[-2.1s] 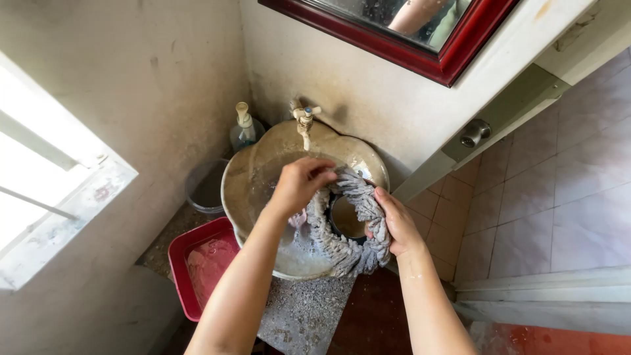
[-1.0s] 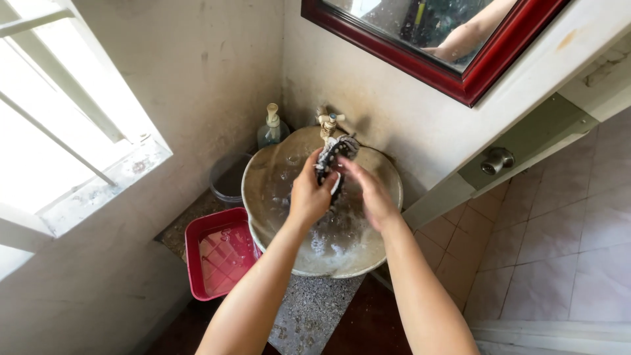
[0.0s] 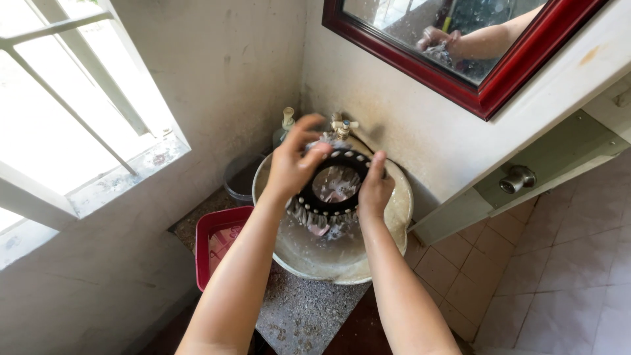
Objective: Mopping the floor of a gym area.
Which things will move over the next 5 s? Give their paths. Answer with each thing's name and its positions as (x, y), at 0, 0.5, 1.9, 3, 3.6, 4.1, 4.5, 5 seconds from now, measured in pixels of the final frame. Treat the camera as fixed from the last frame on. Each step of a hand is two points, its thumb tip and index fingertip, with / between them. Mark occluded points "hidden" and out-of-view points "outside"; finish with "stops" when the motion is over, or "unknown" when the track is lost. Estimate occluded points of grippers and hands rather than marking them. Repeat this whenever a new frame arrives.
gray string mop head with black ring: (335, 184) (345, 173) (228, 191) outside outside outside outside outside
lime green and steel mop handle: hidden (195, 354) (195, 354) outside outside outside outside outside
left hand: (334, 146)/(322, 134) (328, 153)/(319, 166) (215, 188)/(212, 199) outside outside outside outside unknown
right hand: (380, 152)/(364, 166) (399, 150)/(379, 157) (238, 185)/(231, 199) outside/(160, 353) outside outside outside outside

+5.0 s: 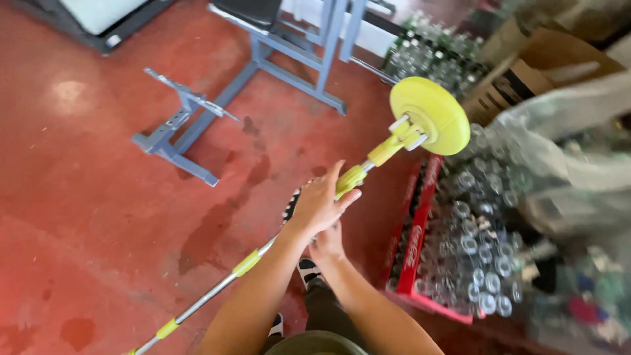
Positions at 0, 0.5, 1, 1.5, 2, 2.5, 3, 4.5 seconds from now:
gray string mop head with black ring: (294, 207) (298, 172) (197, 73) (14, 34) (8, 39) outside outside outside
lime green and steel mop handle: (232, 276) (257, 226) (148, 259) (39, 149) outside outside outside outside
left hand: (355, 196)/(341, 162) (259, 149)/(240, 139) (178, 164)/(164, 158) (64, 145)/(58, 146) outside outside outside outside
right hand: (330, 208)/(330, 209) (308, 139)/(302, 159) (192, 51)/(195, 59) (24, 18)/(29, 32) outside outside outside outside

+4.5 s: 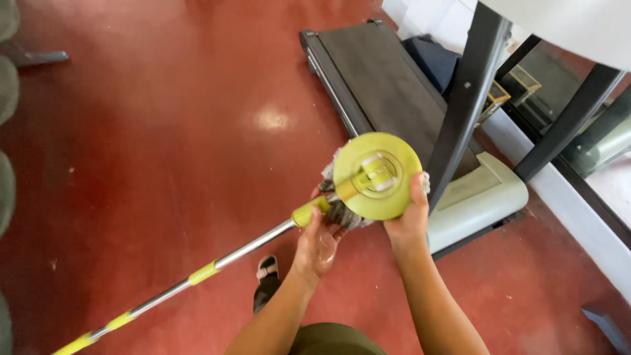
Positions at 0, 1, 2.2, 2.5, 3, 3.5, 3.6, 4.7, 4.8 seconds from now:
gray string mop head with black ring: (355, 192) (343, 107) (275, 33) (272, 5) outside outside outside outside outside
lime green and steel mop handle: (177, 288) outside outside outside outside outside outside outside outside
left hand: (311, 200)/(328, 191) outside outside outside outside outside outside outside outside
right hand: (428, 174)/(411, 172) (355, 80)/(366, 90) (288, 11)/(280, 22) outside/(278, 1) outside outside outside outside outside

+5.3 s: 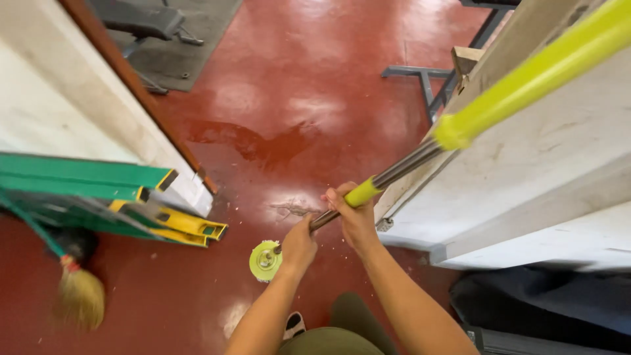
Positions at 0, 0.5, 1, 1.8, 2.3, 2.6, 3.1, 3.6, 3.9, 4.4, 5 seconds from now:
gray string mop head with black ring: (265, 262) (253, 154) (237, 99) (146, 9) outside (192, 5) (321, 17) (347, 48) (286, 28) outside outside
lime green and steel mop handle: (325, 217) (296, 126) (273, 80) (172, 11) outside outside (304, 2) (321, 43) (261, 19) outside outside
left hand: (316, 234)/(315, 220) (289, 153)/(289, 152) (290, 98)/(294, 93) (198, 58)/(186, 52) (188, 25)/(186, 28) (206, 13)/(209, 23) (291, 34)/(297, 41) (314, 83)/(318, 85) (258, 54)/(260, 57) outside outside
right hand: (329, 190)/(338, 199) (292, 98)/(297, 100) (295, 29)/(297, 39) outside outside outside outside outside outside outside outside

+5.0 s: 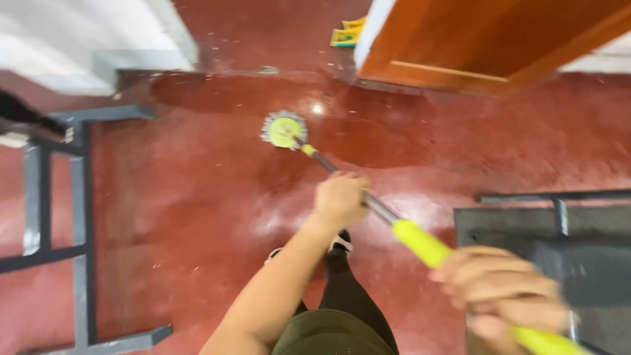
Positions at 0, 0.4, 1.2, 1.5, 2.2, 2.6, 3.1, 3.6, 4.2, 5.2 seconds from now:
gray string mop head with black ring: (284, 130) (130, 125) (488, 228) (492, 233) (126, 199) (52, 182) (237, 248) outside outside (26, 334)
lime green and steel mop handle: (350, 187) (203, 181) (556, 318) (564, 325) (199, 237) (129, 208) (322, 277) outside outside outside
left hand: (362, 199)/(362, 191) (238, 188)/(231, 179) (525, 308)/(526, 301) (530, 317)/(536, 315) (221, 217)/(231, 212) (175, 219)/(169, 196) (342, 271)/(347, 264) outside outside (172, 333)/(178, 318)
right hand: (474, 327)/(480, 320) (238, 265)/(248, 266) outside outside (239, 346)/(246, 330) (166, 278)/(177, 272) outside outside outside outside

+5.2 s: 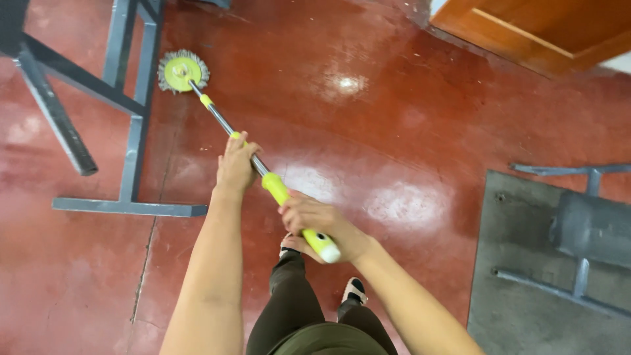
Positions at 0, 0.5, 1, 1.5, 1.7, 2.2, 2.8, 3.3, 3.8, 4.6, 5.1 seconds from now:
gray string mop head with black ring: (183, 72) (378, 184) (602, 306) (541, 296) (398, 255) (140, 190) (315, 267) outside outside (145, 338) outside
lime green and steel mop handle: (238, 139) (423, 241) outside outside (441, 321) (196, 237) (381, 311) outside outside outside outside
left hand: (253, 167)/(261, 154) (406, 239)/(415, 228) outside (519, 351)/(521, 350) (432, 318)/(433, 312) (227, 226)/(229, 215) (379, 289)/(384, 281) outside outside (236, 306)/(232, 302) (374, 352)/(374, 340)
right hand: (282, 240)/(295, 237) outside outside outside outside outside outside outside outside outside outside

